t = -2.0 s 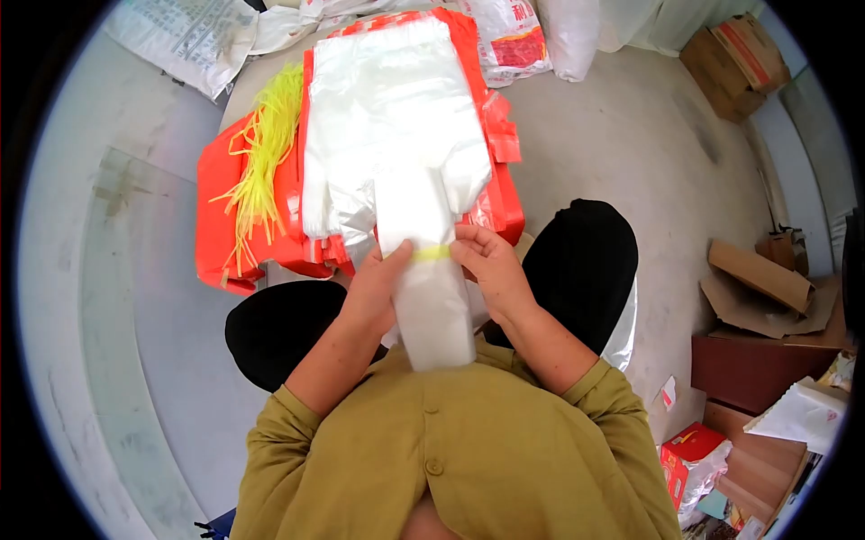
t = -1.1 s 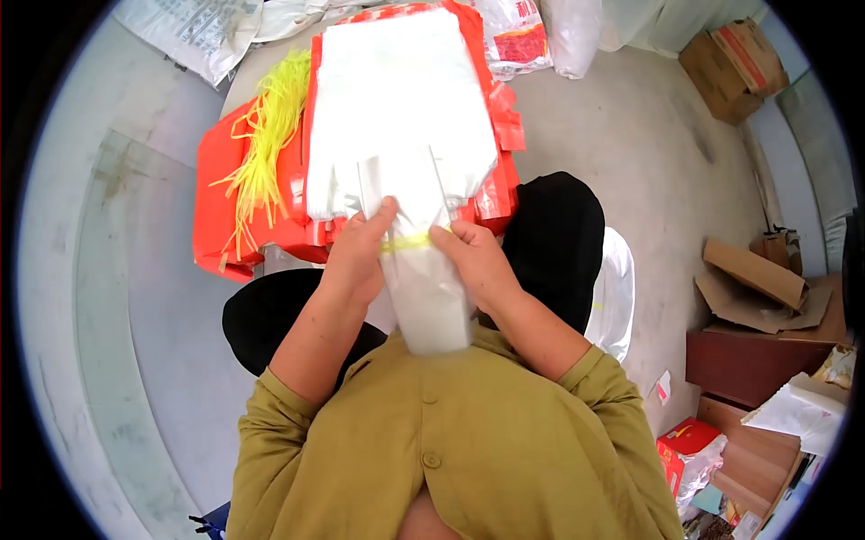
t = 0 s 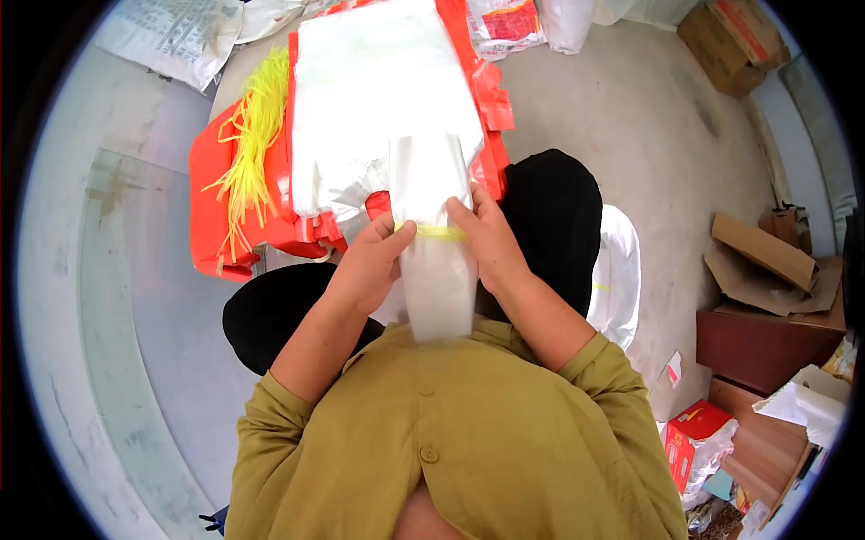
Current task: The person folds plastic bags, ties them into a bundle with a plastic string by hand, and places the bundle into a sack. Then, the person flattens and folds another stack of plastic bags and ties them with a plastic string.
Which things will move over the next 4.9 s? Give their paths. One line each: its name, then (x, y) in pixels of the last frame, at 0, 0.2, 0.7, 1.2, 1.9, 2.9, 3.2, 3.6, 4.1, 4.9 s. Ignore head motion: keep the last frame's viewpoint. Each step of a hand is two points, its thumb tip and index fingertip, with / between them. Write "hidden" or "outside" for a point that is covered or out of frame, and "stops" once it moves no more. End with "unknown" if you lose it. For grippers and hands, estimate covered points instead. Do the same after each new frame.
folded white plastic bag bundle with yellow band: (435, 238) (443, 238) (457, 232) (557, 217) (602, 279) (584, 283) (592, 286) (592, 286) hidden hidden
left hand: (411, 221)/(422, 215) (417, 224)/(430, 221) (427, 226)/(439, 221) (498, 218)/(508, 198) (535, 255)/(543, 258) (533, 259)/(536, 268) (543, 262)/(547, 269) (445, 200)/(440, 182) (303, 139)/(285, 128) (320, 59)/(299, 52)
right hand: (446, 198)/(442, 190) (453, 193)/(445, 189) (472, 221)/(458, 227) (542, 266)/(572, 211) (594, 304)/(608, 285) (556, 310)/(561, 301) (557, 289)/(561, 282) (620, 223)/(620, 214) (461, 87)/(482, 46) (412, 24)/outside

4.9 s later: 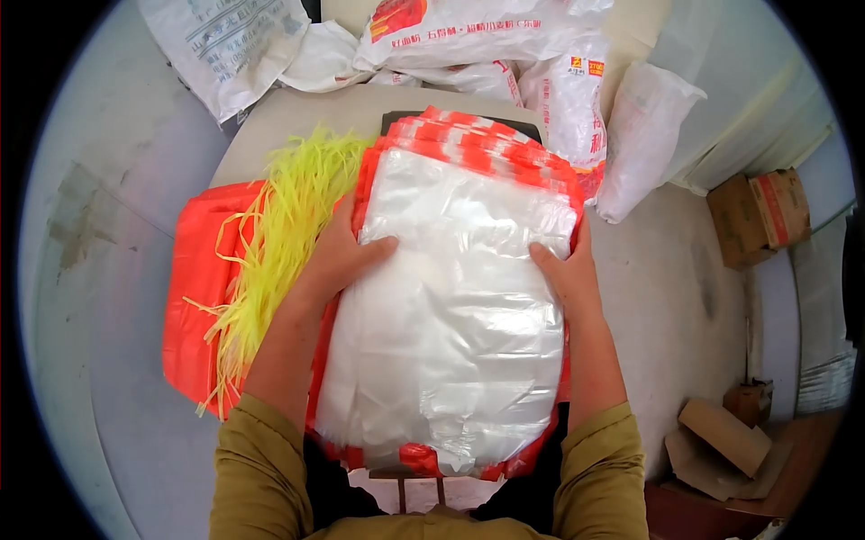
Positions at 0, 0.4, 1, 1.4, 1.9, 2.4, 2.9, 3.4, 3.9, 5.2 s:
stack of white and red-striped plastic bags: (449, 297) (457, 298) (459, 298) (424, 291) (317, 428) outside (405, 417) (425, 351) (426, 335) (435, 345)
left hand: (395, 242)/(360, 188) (412, 237)/(387, 196) (408, 233)/(381, 189) (393, 237)/(380, 194) (332, 306)/(313, 257) (209, 535)/(177, 478) (313, 430)/(307, 383) (364, 262)/(343, 254) (352, 239)/(317, 215) (447, 318)/(454, 266)
right hand: (532, 244)/(571, 204) (549, 240)/(554, 226) (558, 245)/(566, 222) (504, 348)/(495, 319) outside unknown

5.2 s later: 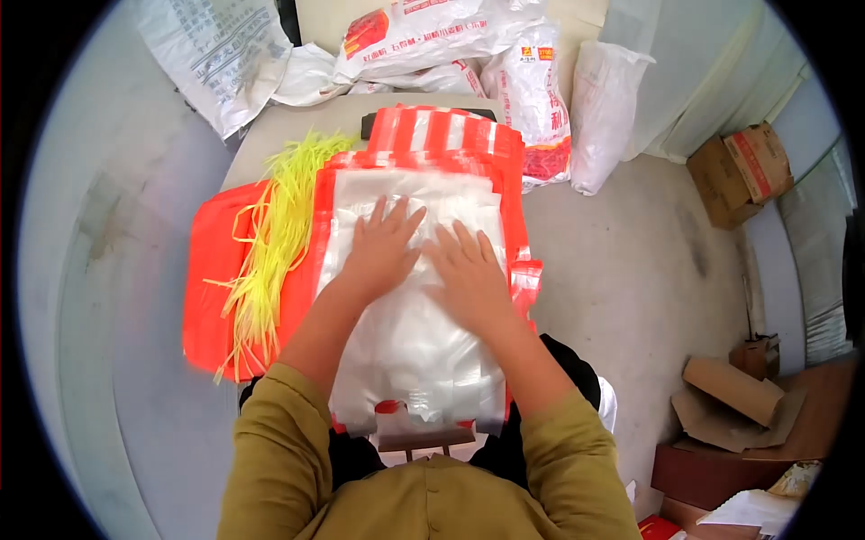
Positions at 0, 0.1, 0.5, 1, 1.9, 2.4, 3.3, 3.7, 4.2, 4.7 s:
small batch of white plastic bags: (419, 308) (419, 308) (419, 308) (419, 308) (416, 311) (412, 316) (418, 315) (414, 317) (422, 329) (472, 343)
left hand: (418, 256)/(419, 214) (399, 269)/(403, 227) (366, 331)/(357, 290) (348, 345)/(342, 303) (328, 351)/(337, 318) (321, 360)/(322, 318) (359, 359)/(364, 352) (353, 346)/(354, 340) (386, 397)/(385, 390) (434, 424)/(434, 412)
right hand: (429, 284)/(430, 239) (433, 280)/(435, 239) (435, 297)/(438, 260) (519, 373)/(523, 353) (419, 394)/(411, 377) (441, 362)/(435, 343) (487, 374)/(485, 354) (472, 382)/(472, 363) (530, 377)/(525, 367) (393, 341)/(388, 329)

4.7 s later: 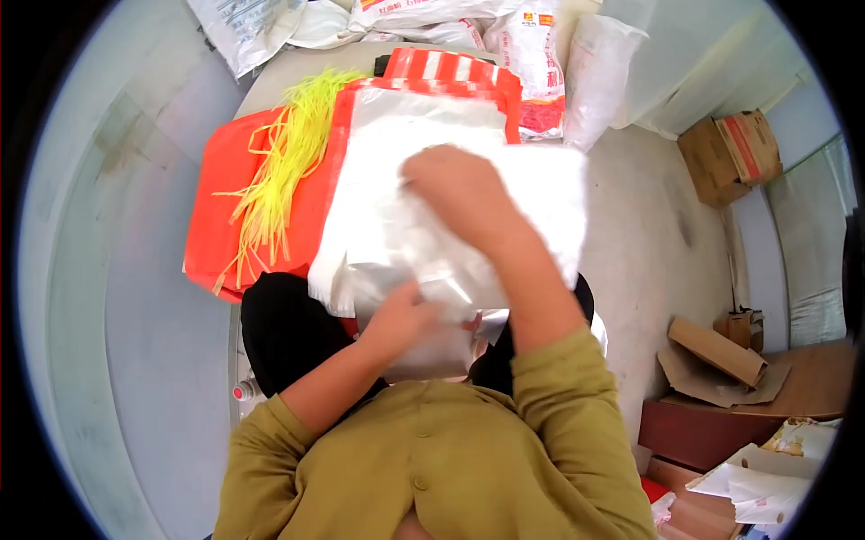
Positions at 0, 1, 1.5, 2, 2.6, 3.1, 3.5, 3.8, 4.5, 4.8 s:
small batch of white plastic bags: (480, 223) (421, 224) (401, 212) (404, 203) (410, 196) (405, 203) stops
left hand: (442, 304)/(441, 297) (418, 309)/(429, 309) (441, 306)/(450, 301) (353, 266)/(354, 237) (375, 254)/(383, 236) (379, 257)/(391, 247) (381, 260)/(392, 251) (385, 275)/(391, 261) (388, 273)/(396, 264) (390, 261)/(390, 251)
right hand: (418, 189)/(414, 179) (480, 195)/(485, 163) (415, 207)/(411, 189) (429, 261)/(432, 222) (430, 248)/(429, 213) (427, 245)/(422, 205) (444, 239)/(441, 199) (426, 241)/(423, 194) (407, 246)/(398, 206) (419, 241)/(417, 211)

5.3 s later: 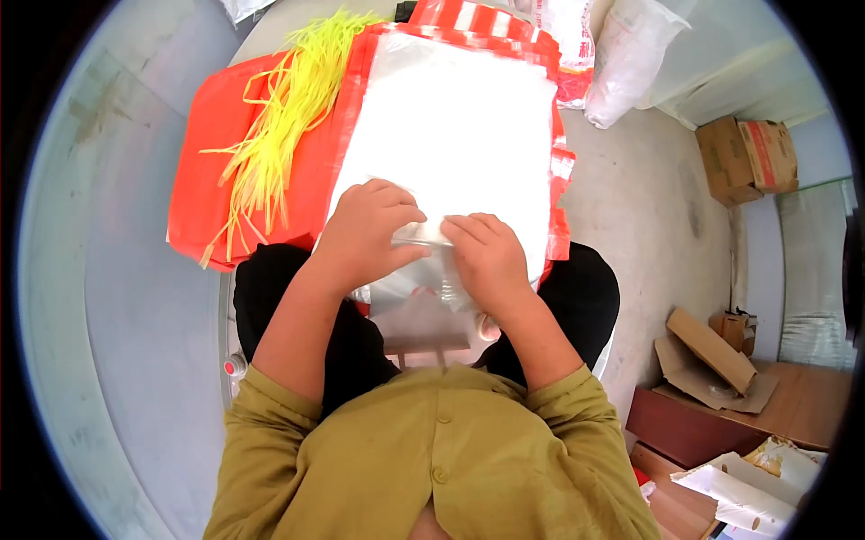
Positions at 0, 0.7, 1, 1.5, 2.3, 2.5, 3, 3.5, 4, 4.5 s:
small batch of white plastic bags: (439, 169) (441, 175) (446, 183) (456, 198) (464, 196) (465, 195) (476, 206) (473, 208) (524, 222) (490, 243)
left hand: (415, 242)/(420, 217) (389, 203)/(390, 173) (381, 197)/(386, 169) (405, 232)/(420, 191) (402, 209)/(408, 154) (396, 199)/(400, 152) (420, 237)/(454, 201) (414, 229)/(444, 195) (471, 237)/(477, 234) (466, 262)/(462, 240)
right hand: (458, 247)/(447, 226) (485, 187)/(489, 184) (499, 225)/(499, 195) (516, 229)/(503, 209) (532, 199)/(533, 197) (536, 187)/(541, 170) (512, 229)/(492, 205) (513, 222)/(500, 203) (593, 180)/(583, 158) (499, 230)/(491, 186)

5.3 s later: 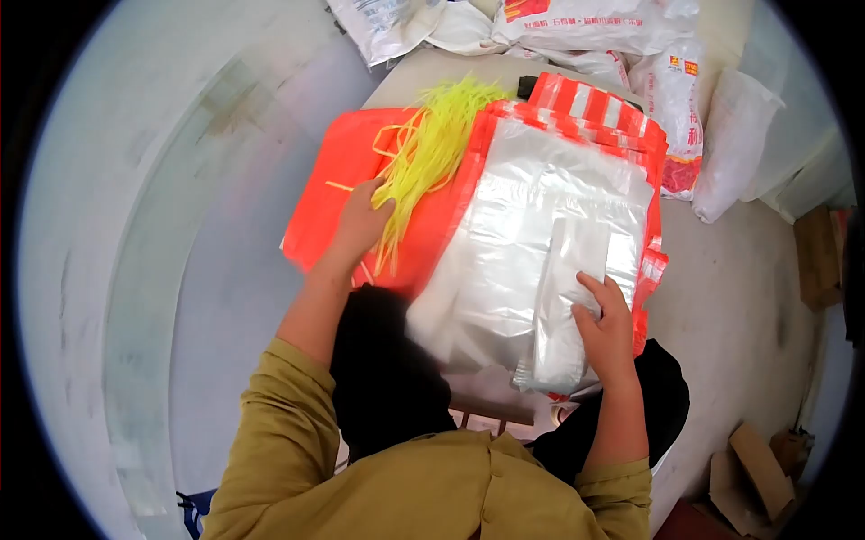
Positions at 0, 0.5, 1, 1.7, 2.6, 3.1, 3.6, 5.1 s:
small batch of white plastic bags: (569, 304) (575, 292) (572, 305) (583, 312) (589, 320) (572, 319) (562, 309) (572, 317)
single yellow plastic string: (354, 189) (360, 179) (509, 236) (516, 268) (579, 320) (548, 304) (539, 302) (572, 307)
left hand: (392, 200)/(383, 180) (391, 174)/(385, 167) (549, 290)/(573, 310) (568, 311)/(557, 280) (569, 317)/(570, 300) (551, 321)/(560, 292) (528, 301)/(528, 294) (558, 308)/(558, 309)
right hand: (579, 311)/(581, 278) (582, 298)/(588, 265) (586, 305)/(585, 269) (617, 328)/(622, 296) (613, 336)/(609, 326) (588, 311)/(574, 291) (573, 319)/(570, 299) (591, 314)/(582, 299)

